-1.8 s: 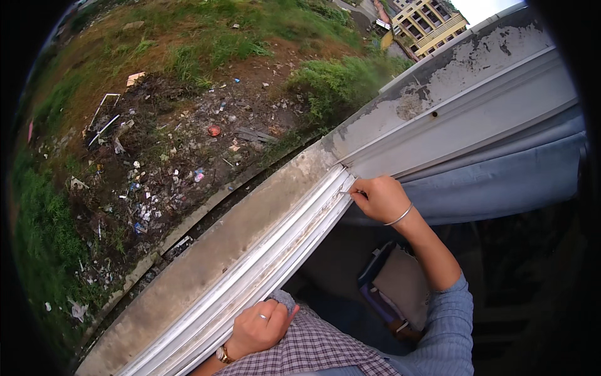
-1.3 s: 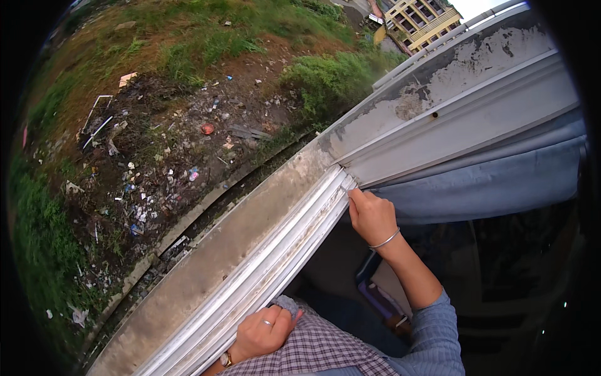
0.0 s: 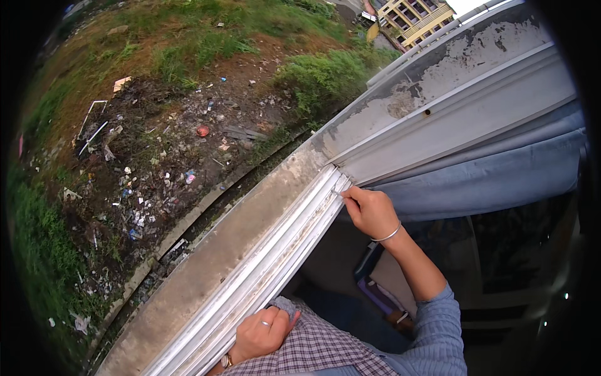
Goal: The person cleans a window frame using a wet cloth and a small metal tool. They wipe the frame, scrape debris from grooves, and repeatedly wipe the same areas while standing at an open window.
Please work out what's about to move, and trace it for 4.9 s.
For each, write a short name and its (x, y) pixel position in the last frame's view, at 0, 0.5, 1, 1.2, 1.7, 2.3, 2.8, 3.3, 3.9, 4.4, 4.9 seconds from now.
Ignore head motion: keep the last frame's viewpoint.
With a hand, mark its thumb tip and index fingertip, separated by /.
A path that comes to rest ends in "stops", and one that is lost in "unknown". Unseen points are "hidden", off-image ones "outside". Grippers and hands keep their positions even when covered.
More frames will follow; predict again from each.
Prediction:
small thin metal tool: (338, 194) (312, 210) (330, 183) (317, 194) (337, 166) (344, 173) (343, 184) (341, 196) hidden hidden hidden
right hand: (346, 198)/(347, 197) (321, 216)/(323, 215) (338, 186)/(338, 186) (327, 194)/(329, 195) (343, 174)/(347, 176) (350, 182)/(352, 182) (339, 163)/(342, 165) (345, 198)/(348, 198) (339, 181)/(338, 183) (336, 205)/(330, 204) (324, 217)/(317, 217)

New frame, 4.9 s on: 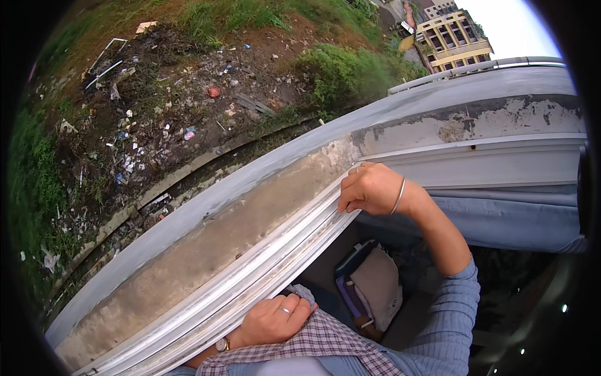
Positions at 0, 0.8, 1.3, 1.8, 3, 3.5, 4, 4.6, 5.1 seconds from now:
grey cloth: (302, 293) (302, 292) (302, 292) (301, 291) (358, 211) (356, 211) (355, 217) (349, 248) (377, 237)
small thin metal tool: hidden (355, 211) (358, 216) (361, 223) (371, 212) (370, 204) (365, 204) hidden hidden
left hand: (313, 307)/(300, 307) (311, 306)/(298, 306) (311, 305)/(300, 306) (300, 304)/(296, 296) (346, 240)/(358, 215) (347, 237)/(357, 209) (346, 244)/(359, 218) (373, 275)/(398, 250) (374, 277)/(395, 250)
right hand: (350, 211)/(344, 209) (363, 210)/(360, 210) (339, 233)/(330, 237) (356, 233)/(353, 215) (364, 219)/(373, 195) (371, 211)/(377, 200) (374, 197)/(378, 198) (357, 228)/(356, 222) (390, 210)/(400, 195)

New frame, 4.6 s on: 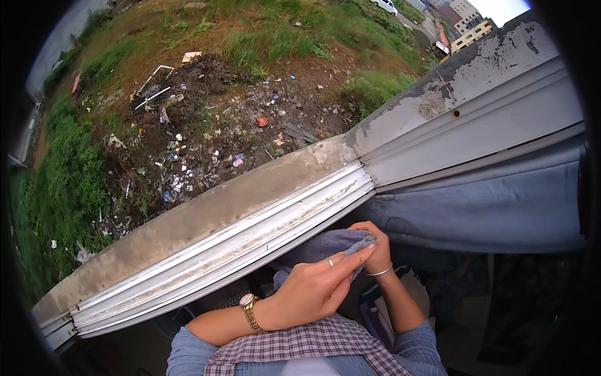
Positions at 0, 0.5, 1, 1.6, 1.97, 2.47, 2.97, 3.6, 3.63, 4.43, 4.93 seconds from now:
grey cloth: (331, 247) (357, 234) (349, 228) (342, 228) (262, 272) (134, 336) (130, 342) (243, 282) (239, 286) (103, 354) outside
small thin metal tool: hidden hidden (357, 204) (342, 205) hidden hidden hidden hidden hidden (86, 309) (135, 338)
left hand: (346, 276)/(372, 245) (346, 278)/(366, 244) (354, 249)/(341, 223) (339, 267)/(345, 232) (261, 308)/(269, 282) (149, 349)/(134, 334) (142, 351)/(124, 336) (245, 313)/(251, 288) (238, 317)/(243, 293) (102, 359)/(90, 349) unknown
right hand: (351, 232)/(351, 227) (383, 209)/(391, 191) (365, 204)/(354, 189) (352, 201)/(355, 199) (277, 248)/(274, 246) (123, 312)/(115, 312) (110, 315)/(108, 314) (243, 255)/(245, 253) (235, 260)/(235, 258) (94, 317)/(86, 304) (140, 348)/(132, 338)

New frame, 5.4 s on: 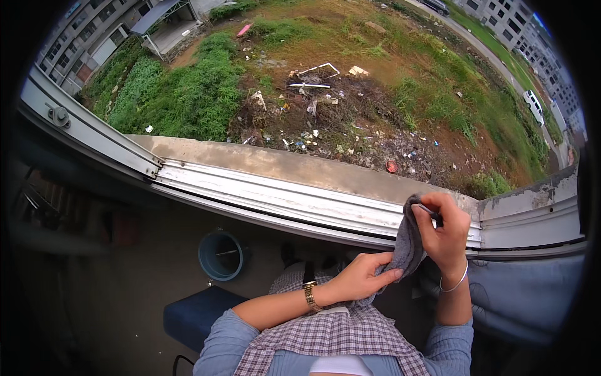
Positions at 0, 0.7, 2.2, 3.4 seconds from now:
grey cloth: (408, 243) (388, 240) (234, 201) (170, 194)
small thin metal tool: (430, 212) (400, 232) hidden hidden
left hand: (393, 275)/(392, 267) (367, 265)/(371, 256) (241, 235)/(240, 233) (171, 204)/(170, 201)
right hand: (416, 215)/(424, 205) (408, 236)/(408, 233) (255, 200)/(248, 196) (176, 183)/(171, 179)

